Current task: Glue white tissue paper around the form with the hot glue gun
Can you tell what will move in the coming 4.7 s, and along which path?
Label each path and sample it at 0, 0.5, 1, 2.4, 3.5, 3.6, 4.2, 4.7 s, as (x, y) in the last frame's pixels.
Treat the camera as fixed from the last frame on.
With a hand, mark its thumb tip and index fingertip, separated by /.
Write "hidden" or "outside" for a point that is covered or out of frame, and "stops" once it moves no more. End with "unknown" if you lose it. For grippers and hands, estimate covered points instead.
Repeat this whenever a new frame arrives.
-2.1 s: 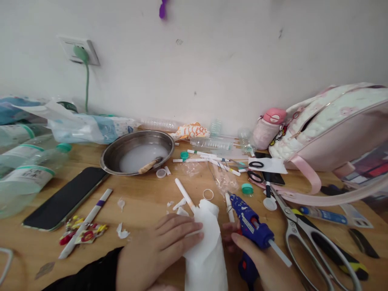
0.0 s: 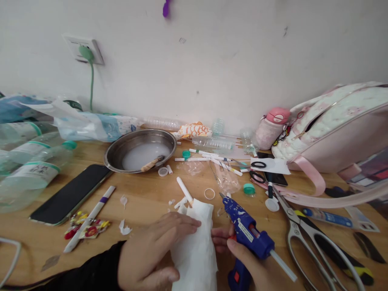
blue hot glue gun: (248, 232) (249, 232) (248, 230) (245, 229) (243, 232) (244, 231) (241, 228) (242, 228)
form wrapped in white tissue paper: (196, 251) (199, 250) (200, 249) (204, 249) (202, 248) (200, 248) (196, 248) (196, 248)
left hand: outside/(199, 235) outside/(202, 243) outside/(204, 251) outside/(197, 273) (183, 289)/(201, 246) (180, 286)/(198, 248) (175, 285)/(190, 251) (175, 286)/(190, 251)
right hand: (227, 235)/(221, 234) (230, 233)/(227, 234) (230, 233)/(227, 234) (228, 234)/(224, 233) (226, 235)/(226, 235) (232, 232)/(229, 249) (235, 226)/(235, 261) (234, 228)/(240, 265)

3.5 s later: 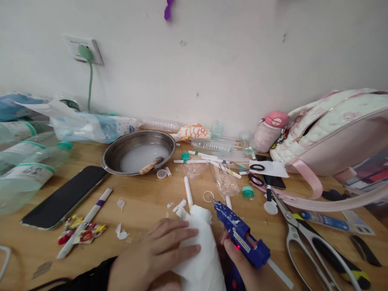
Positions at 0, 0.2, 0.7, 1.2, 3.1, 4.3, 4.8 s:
form wrapped in white tissue paper: (201, 253) (199, 253) (195, 253) (195, 253) (195, 252) stops
left hand: outside/(200, 251) outside/(197, 253) outside/(189, 257) outside/(189, 257) outside/(199, 247) outside/(199, 244) outside/(196, 245)
right hand: (226, 240)/(225, 239) (232, 236)/(228, 253) (234, 231)/(235, 266) (233, 232)/(240, 270) (239, 235)/(240, 274) unknown

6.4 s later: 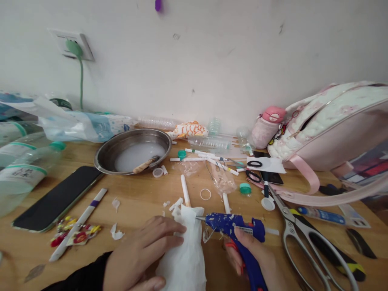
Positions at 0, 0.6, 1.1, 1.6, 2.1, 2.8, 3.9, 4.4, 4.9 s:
blue hot glue gun: (238, 230) (246, 230) (239, 228) (243, 226) (236, 234) (244, 229) hidden (251, 236) hidden
form wrapped in white tissue paper: (184, 253) (184, 253) (184, 253) (184, 254) (184, 254) (184, 254) (193, 251) (189, 254) (186, 258)
left hand: outside/(184, 248) (165, 290)/(185, 246) (164, 290)/(184, 247) (164, 290)/(185, 246) outside/(185, 246) outside/(185, 246) outside/(197, 250) outside/(192, 268) (166, 282)/(192, 270)
right hand: (232, 223)/(237, 267) (237, 226)/(242, 269) (234, 222)/(237, 262) (235, 220)/(236, 259) (231, 226)/(235, 268) (237, 223)/(241, 261) unknown

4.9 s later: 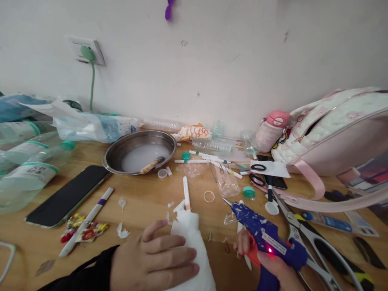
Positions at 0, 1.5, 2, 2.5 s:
blue hot glue gun: hidden (257, 242) (252, 249) hidden
form wrapped in white tissue paper: (191, 259) (196, 241) stops
left hand: (173, 280)/(197, 270) (183, 275)/(197, 259) (178, 278)/(193, 244) (180, 288)/(192, 248)

